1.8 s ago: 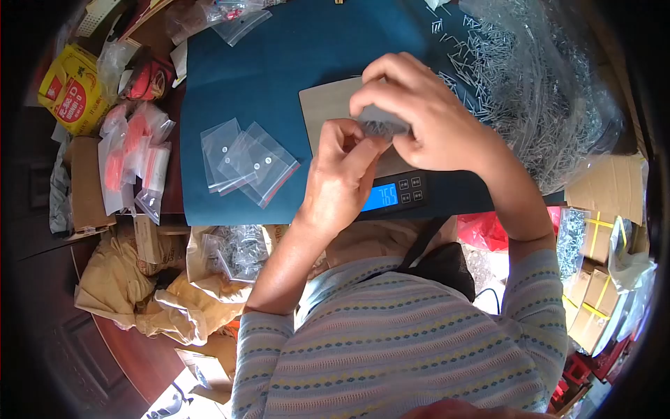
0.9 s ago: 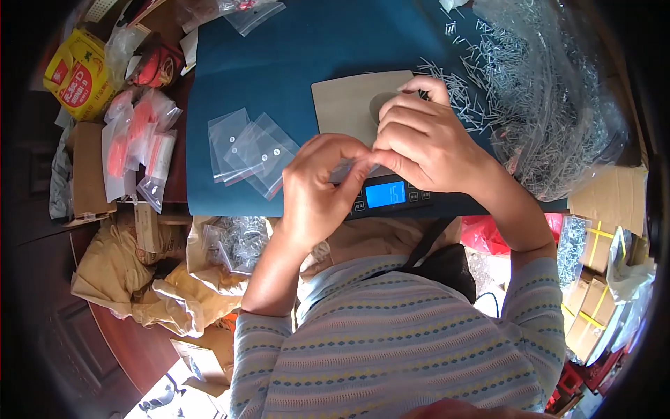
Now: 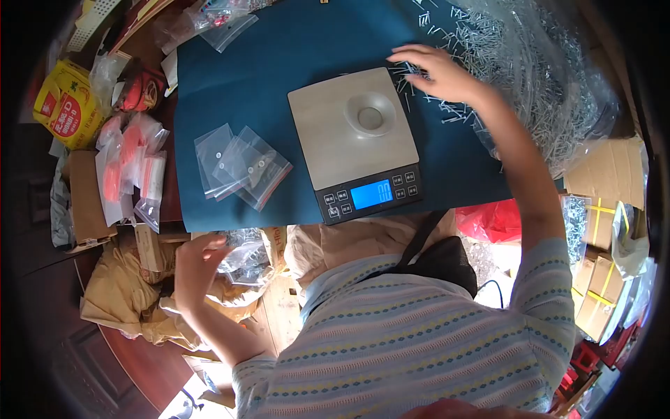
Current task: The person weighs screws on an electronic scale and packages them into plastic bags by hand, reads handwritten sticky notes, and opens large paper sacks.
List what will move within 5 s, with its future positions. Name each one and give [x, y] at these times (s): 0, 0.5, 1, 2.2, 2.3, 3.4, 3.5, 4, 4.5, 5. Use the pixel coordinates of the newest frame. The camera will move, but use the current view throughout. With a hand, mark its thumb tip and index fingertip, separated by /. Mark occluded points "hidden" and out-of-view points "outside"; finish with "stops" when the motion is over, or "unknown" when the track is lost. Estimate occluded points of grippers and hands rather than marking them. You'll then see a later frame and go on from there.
small clear zip bag: [263, 174] [263, 174] [263, 174] [263, 174] [263, 174] [263, 152] [265, 154] [306, 160] [410, 269] [365, 241]
first handful of silver screws: hidden [441, 101] [439, 100] [366, 118] stops
pinch of silver screws: hidden hidden hidden hidden hidden [435, 100] [437, 90] [380, 108] hidden hidden
left hand: [223, 248]/[220, 240] [244, 212]/[242, 203] [265, 208]/[261, 199] [304, 199]/[302, 190] [295, 193]/[293, 182] [265, 178]/[269, 168] [257, 179]/[261, 166] [282, 188]/[290, 176] [402, 287]/[399, 269] [358, 285]/[336, 277]
right hand: [409, 75]/[393, 59] [442, 112]/[431, 84] [427, 99]/[434, 90] [384, 65]/[365, 87] [400, 52]/[374, 76] [433, 104]/[424, 90] [433, 95]/[427, 84] [379, 96]/[373, 91] [399, 266]/[398, 258] [420, 217]/[433, 214]

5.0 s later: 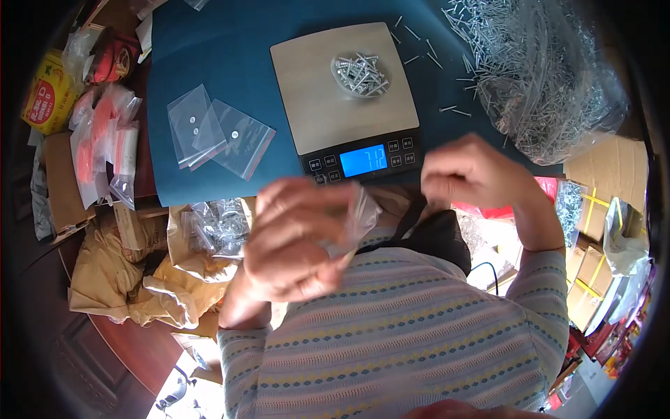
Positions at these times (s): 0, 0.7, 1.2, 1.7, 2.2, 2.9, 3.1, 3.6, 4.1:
small clear plastic cup: [359, 74] [359, 74] [359, 74] [370, 56] [397, 45] [350, 77] stops
small clear zip bag: [358, 217] [358, 197] [313, 186] [312, 144] [362, 86] [323, 129] [317, 140] [313, 169] [217, 229]
first handful of silver screws: [361, 74] [361, 74] [361, 74] [363, 56] [346, 82] [315, 132] [311, 143] [300, 173] hidden
left hand: [351, 271]/[324, 261] [352, 242]/[336, 237] [322, 210]/[313, 204] [295, 147]/[289, 140] [357, 117]/[364, 105] [333, 130]/[316, 97] [328, 132]/[326, 123] [265, 198]/[246, 199] [206, 210]/[198, 199]
right hand: [423, 191]/[437, 189] [455, 116]/[462, 105] [368, 64]/[362, 35] [369, 86]/[363, 29] [405, 67]/[366, 15] [353, 103]/[366, 89] [339, 135]/[361, 116] [349, 177]/[370, 145] [474, 6]/[489, 2]

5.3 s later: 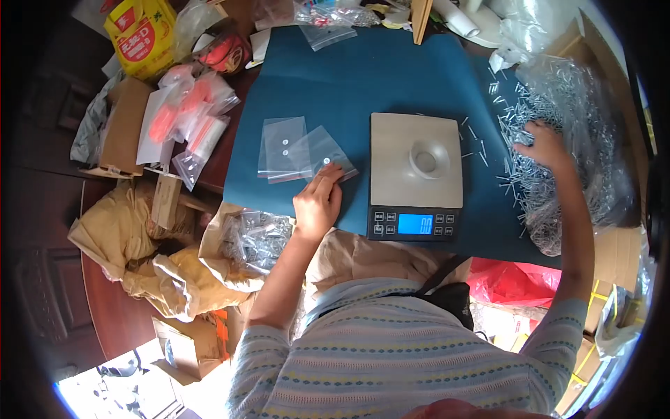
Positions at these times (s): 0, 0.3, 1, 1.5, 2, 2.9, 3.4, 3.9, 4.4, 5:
small clear zip bag: [326, 157] [326, 157] [338, 150] [373, 164] [432, 235] [415, 223] [403, 230] [379, 223] [376, 213] [370, 211]
second handful of silver screws: hidden hidden [520, 121] [430, 155] [430, 161] stops
left hand: [332, 181]/[339, 173] [332, 182]/[341, 173] [328, 174]/[331, 169] [343, 183]/[345, 178] [408, 254]/[417, 246] [383, 273]/[375, 259] [378, 268]/[368, 263] [344, 246]/[335, 245] [344, 236]/[335, 232] [342, 229]/[334, 227]
right hand: [519, 148]/[528, 129] [526, 162]/[522, 138] [523, 127]/[521, 109] [437, 168]/[428, 148] [433, 255]/[448, 246] [472, 217]/[476, 216] [436, 159]/[437, 151] [485, 146]/[486, 139] [442, 161]/[442, 154] [477, 141]/[477, 136]

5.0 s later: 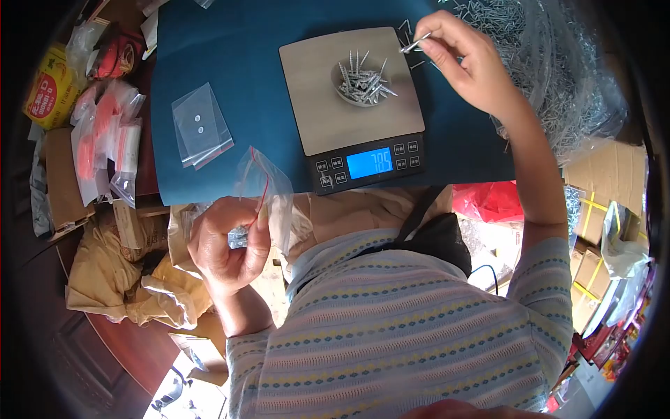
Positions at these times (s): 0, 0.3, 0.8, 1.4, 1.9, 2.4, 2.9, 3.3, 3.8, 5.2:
small clear plastic cup: [360, 83] [360, 83] [360, 83] [360, 83] [360, 83] [360, 83] [363, 81] [320, 98] [326, 64] [337, 75]
small clear zip bag: [264, 196] [262, 192] [262, 192] [261, 186] [258, 161] [258, 153] [264, 135] [285, 116] [265, 107] [325, 239]
second handful of silver screws: [362, 83] [362, 83] [362, 83] [362, 83] [362, 83] [362, 83] [360, 82] [310, 101] hidden hidden
left hand: [262, 211]/[249, 214] [259, 210]/[247, 213] [262, 209]/[248, 214] [261, 205]/[248, 211] [257, 190]/[250, 191] [254, 183]/[249, 185] [274, 169]/[267, 165] [300, 151]/[308, 134] [276, 139]/[274, 129] [340, 241]/[340, 237]
right hand: [423, 43]/[421, 37] [450, 38]/[451, 34] [436, 59]/[440, 56] [396, 51]/[405, 49] [436, 49]/[437, 45] [437, 54]/[439, 54] [368, 117]/[356, 48] [337, 115]/[293, 87] [342, 93]/[320, 35] [344, 259]/[381, 234]

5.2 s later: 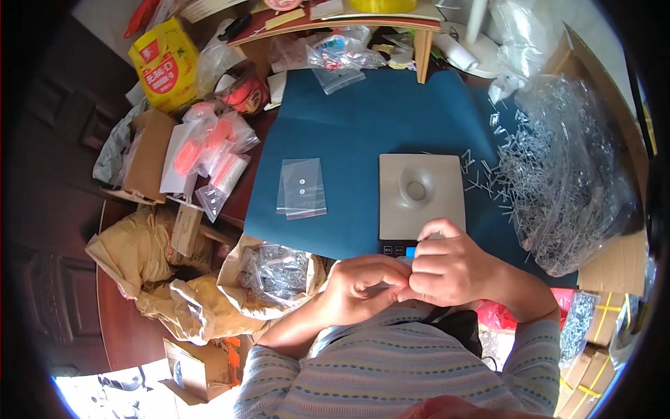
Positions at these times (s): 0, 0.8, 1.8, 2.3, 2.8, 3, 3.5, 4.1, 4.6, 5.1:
small clear zip bag: [393, 283] [290, 273] hidden hidden hidden hidden hidden hidden hidden hidden
small clear zip bag: [301, 185] [301, 185] [335, 192] [347, 199] [365, 214] [406, 264] [440, 303] [400, 286] [390, 277] [383, 267]
third handful of silver screws: hidden hidden [517, 156] [472, 156] [419, 187] stops
pinch of silver screws: hidden hidden hidden hidden hidden hidden hidden [478, 186] [469, 176] [439, 169]
left hand: [400, 289]/[402, 284] [273, 283]/[271, 280] [330, 212]/[335, 204] [332, 216]/[338, 206] [342, 230]/[353, 217] [380, 261]/[390, 259] [420, 329]/[417, 316] [385, 314]/[386, 307] [378, 299]/[378, 295] [381, 286]/[382, 281]
right hand: [401, 297]/[428, 285] [517, 194]/[503, 156] [512, 166]/[508, 150] [474, 160]/[463, 145] [437, 182]/[425, 169] [422, 269]/[417, 248] [454, 299]/[473, 295] [482, 198]/[480, 179] [475, 180]/[472, 171] [445, 169]/[438, 157]

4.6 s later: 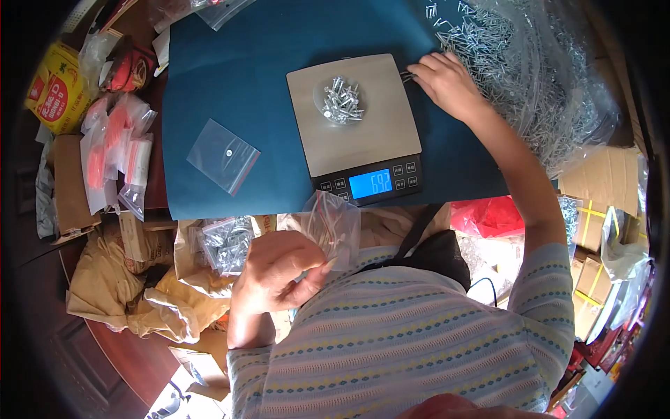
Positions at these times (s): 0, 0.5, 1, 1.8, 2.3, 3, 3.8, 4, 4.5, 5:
small clear plastic cup: [339, 101] [339, 101] [339, 101] [339, 101] [342, 108] [322, 123] [342, 117] stops
small clear zip bag: [334, 227] [323, 217] [367, 242] [277, 215] [283, 184] [301, 165] [313, 234] [342, 207] [341, 177] [348, 203]
third handful of silver screws: [341, 101] [341, 101] [341, 101] [341, 101] [336, 108] [291, 173] [311, 241] [339, 217] [331, 199] [340, 206]
pinch of silver screws: [410, 75] [365, 72] hidden hidden hidden hidden hidden hidden hidden hidden
left hand: [325, 264]/[320, 262] [324, 246]/[321, 243] [355, 279]/[357, 257] [308, 220]/[281, 183] [309, 183]/[279, 147] [329, 166]/[299, 133] [362, 276]/[330, 177] [379, 241]/[369, 190] [357, 208]/[347, 180] [364, 212]/[356, 187]
right hand: [419, 80]/[414, 69] [374, 70]/[361, 57] [391, 252]/[387, 243] [426, 79]/[420, 67] [341, 135]/[333, 80] [336, 135]/[296, 100] [358, 248]/[349, 237] [369, 243]/[371, 231] [387, 155]/[396, 146] [394, 188]/[405, 189]

